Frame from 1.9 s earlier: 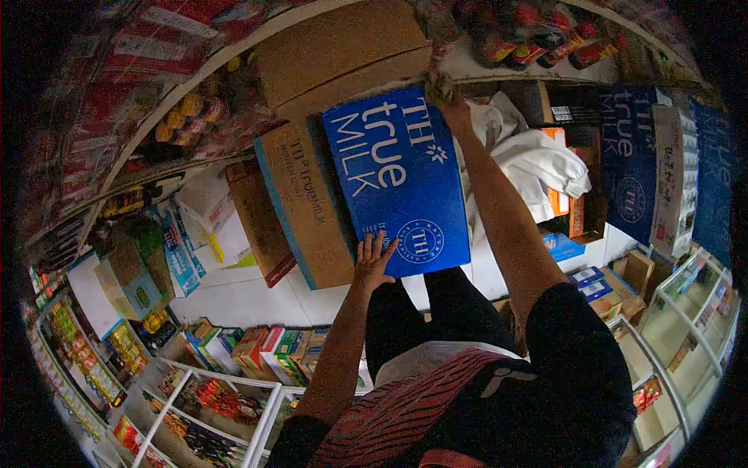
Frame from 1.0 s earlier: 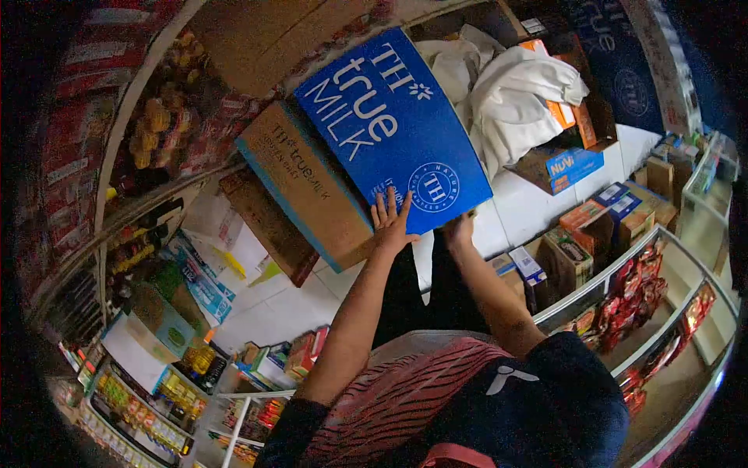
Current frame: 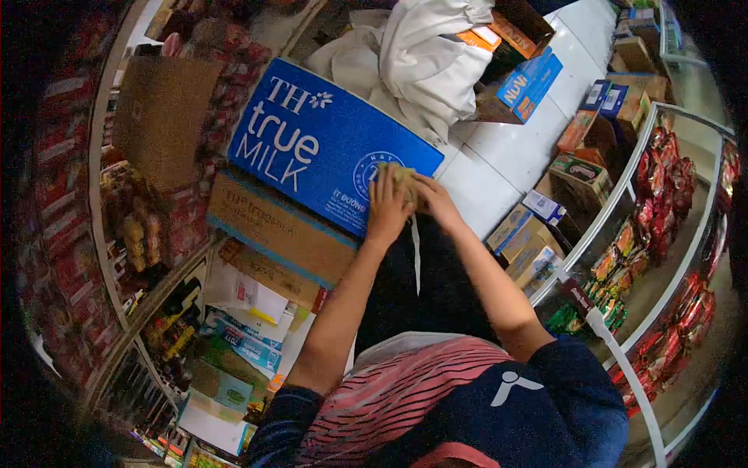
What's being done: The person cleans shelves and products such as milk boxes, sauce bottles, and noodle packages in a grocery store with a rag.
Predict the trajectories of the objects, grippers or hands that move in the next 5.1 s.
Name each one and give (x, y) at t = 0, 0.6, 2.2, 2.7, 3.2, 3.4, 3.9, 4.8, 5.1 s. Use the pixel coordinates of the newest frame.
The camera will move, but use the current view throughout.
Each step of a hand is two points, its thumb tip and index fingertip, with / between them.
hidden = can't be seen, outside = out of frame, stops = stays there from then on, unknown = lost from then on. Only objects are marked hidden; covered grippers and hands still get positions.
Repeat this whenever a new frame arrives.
yellowish-green rag: (400, 179) (306, 142) (295, 136) (229, 140) (350, 182) (255, 141) (345, 192) (382, 185) (245, 143)
left hand: (412, 203)/(401, 173) (308, 136)/(287, 122) (302, 147)/(300, 136) (255, 134)/(246, 127) (343, 178)/(347, 176) (265, 144)/(260, 136) (338, 196)/(337, 185) (381, 193)/(379, 182) (248, 147)/(245, 142)
right hand: (420, 182)/(412, 175) (401, 134)/(410, 150) (403, 135)/(409, 153) (403, 137)/(407, 155) (404, 135)/(408, 154) (404, 136)/(408, 155) (405, 135)/(409, 154) (406, 134)/(410, 151) (413, 135)/(413, 148)

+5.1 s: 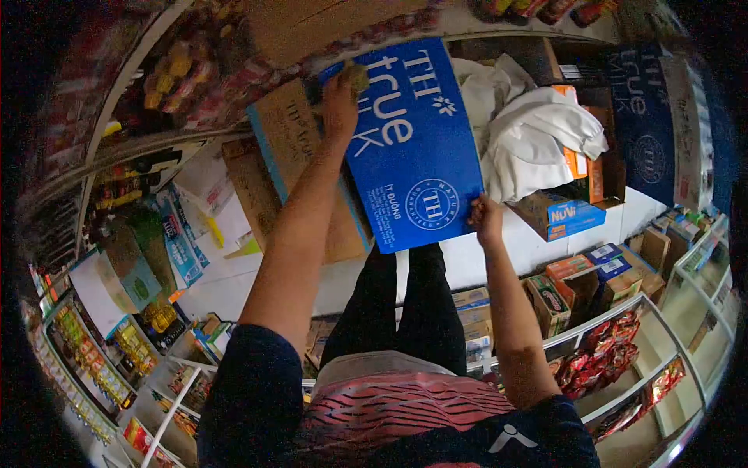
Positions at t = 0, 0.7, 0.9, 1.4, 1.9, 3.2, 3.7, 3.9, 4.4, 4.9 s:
yellowish-green rag: (354, 78) (399, 65) (403, 40) (481, 171) (430, 172) (284, 161) (285, 186) (293, 175) (319, 191) (300, 244)
left hand: (355, 85)/(353, 77) (401, 81)/(395, 64) (402, 53)/(401, 34) (476, 186)/(480, 179) (426, 189)/(433, 177) (304, 249)/(306, 246) (318, 257)/(311, 248) (335, 261)/(320, 253) (331, 263)/(316, 259) (328, 269)/(310, 252)
right hand: (484, 195)/(475, 203) (488, 209)/(482, 207) (486, 209)/(481, 208) (486, 213)/(481, 210) (493, 199)/(491, 198) (294, 169)/(277, 144) (295, 199)/(281, 195) (298, 186)/(294, 182) (309, 190)/(307, 183) (302, 237)/(295, 232)

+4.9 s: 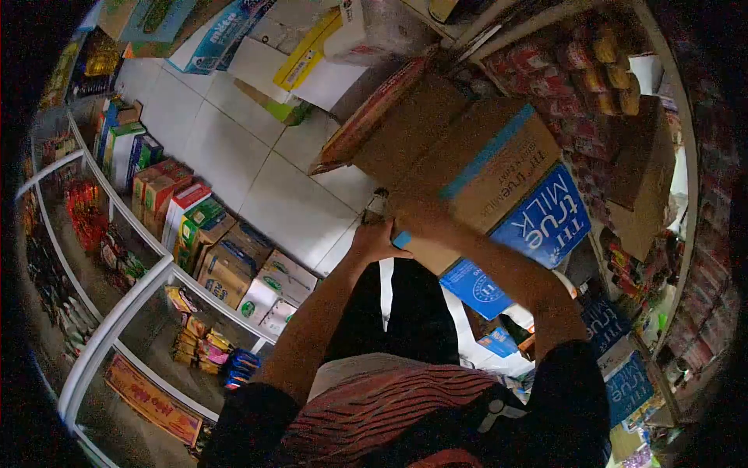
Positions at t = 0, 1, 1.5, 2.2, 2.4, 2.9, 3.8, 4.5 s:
yellowish-green rag: (397, 208) (491, 184) (460, 238) (543, 164) (492, 185) (445, 266) (122, 281) (73, 211)
left hand: (409, 261)/(389, 218) (409, 256)/(400, 220) (405, 255)/(391, 218) (454, 246)/(457, 202) (451, 245)/(456, 203) (380, 283)/(375, 268) (120, 295)/(111, 269) (61, 205)/(66, 195)
right hand: (409, 208)/(404, 194) (482, 199)/(495, 177) (458, 239)/(479, 223) (535, 170)/(553, 162) (483, 183)/(497, 165) (445, 266)/(438, 256) (111, 275)/(116, 264) outside

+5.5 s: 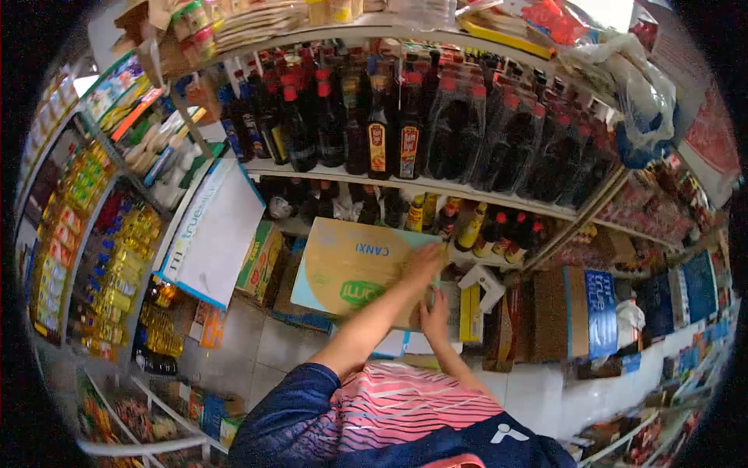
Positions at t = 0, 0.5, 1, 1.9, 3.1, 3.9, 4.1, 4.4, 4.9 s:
yellowish-green rag: (437, 253) (410, 239) (343, 219) (421, 260) (314, 235) (340, 278) (311, 269) (322, 269) (419, 291)
left hand: (436, 261)/(439, 253) (416, 249)/(418, 234) (351, 232)/(348, 217) (422, 269)/(426, 258) (327, 241)/(319, 227) (357, 286)/(357, 267) (316, 276)/(312, 258) (331, 275)/(324, 260) (382, 260)/(372, 247)
right hand: (419, 302)/(434, 283) (417, 292)/(437, 279) (409, 292)/(425, 274) (465, 289)/(451, 285) (431, 288)/(443, 280) (423, 288)/(435, 282) (423, 290)/(434, 282) (366, 321)/(374, 303) (419, 304)/(423, 290)

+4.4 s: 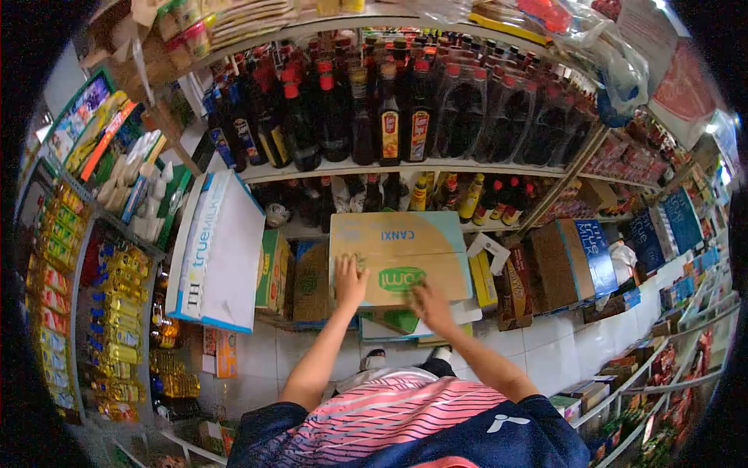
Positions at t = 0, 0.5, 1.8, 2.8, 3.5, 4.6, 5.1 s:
yellowish-green rag: (354, 264) (451, 264) (454, 216) (431, 261) (337, 233) (331, 298) (345, 266)
left hand: (365, 268)/(353, 256) (416, 242)/(400, 232) (412, 238)/(398, 225) (423, 281)/(416, 250) (338, 234)/(333, 229) (329, 293)/(331, 292) (328, 258)/(346, 253)
right hand: (413, 305)/(416, 285) (454, 277)/(455, 263) (456, 214)/(454, 212) (433, 265)/(433, 255) (342, 252)/(350, 235) (343, 253)/(351, 236) (343, 281)/(347, 256)

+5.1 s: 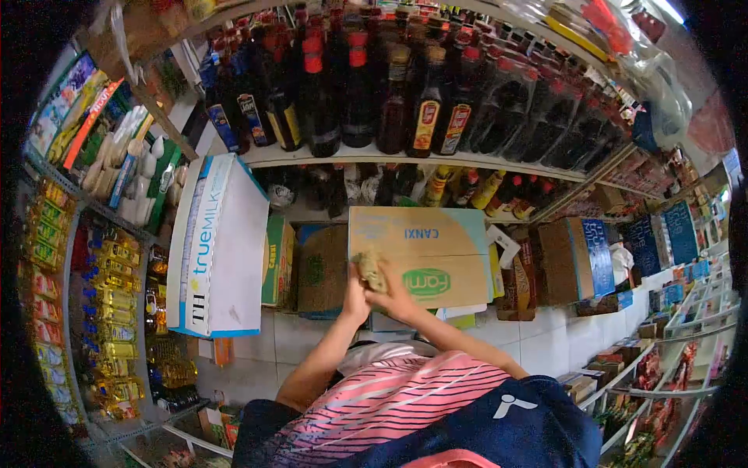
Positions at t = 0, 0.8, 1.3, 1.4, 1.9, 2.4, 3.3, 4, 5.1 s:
yellowish-green rag: (372, 273) (523, 307) (516, 306) (515, 301) (543, 231) (470, 205) (492, 213) (482, 213) (496, 228)
dark sauce bottle with yellow cap and orange label: (429, 112) (420, 109) (442, 142) (452, 155) (469, 228) (453, 233) (441, 217) (426, 228) (462, 239)
left hand: (353, 264)/(371, 256) (445, 78)/(411, 59) (477, 119)/(466, 116) (488, 125)/(477, 121) (500, 216)/(495, 210) (480, 244)/(461, 211) (472, 233)/(455, 203) (454, 250)/(445, 222) (474, 251)/(463, 220)
right hand: (371, 290)/(374, 263) (517, 317)/(524, 309) (510, 315)/(517, 306) (512, 313)/(521, 303) (541, 244)/(552, 224) (467, 214)/(480, 202) (479, 226)/(496, 196) (473, 247)/(453, 205) (482, 237)/(488, 210)

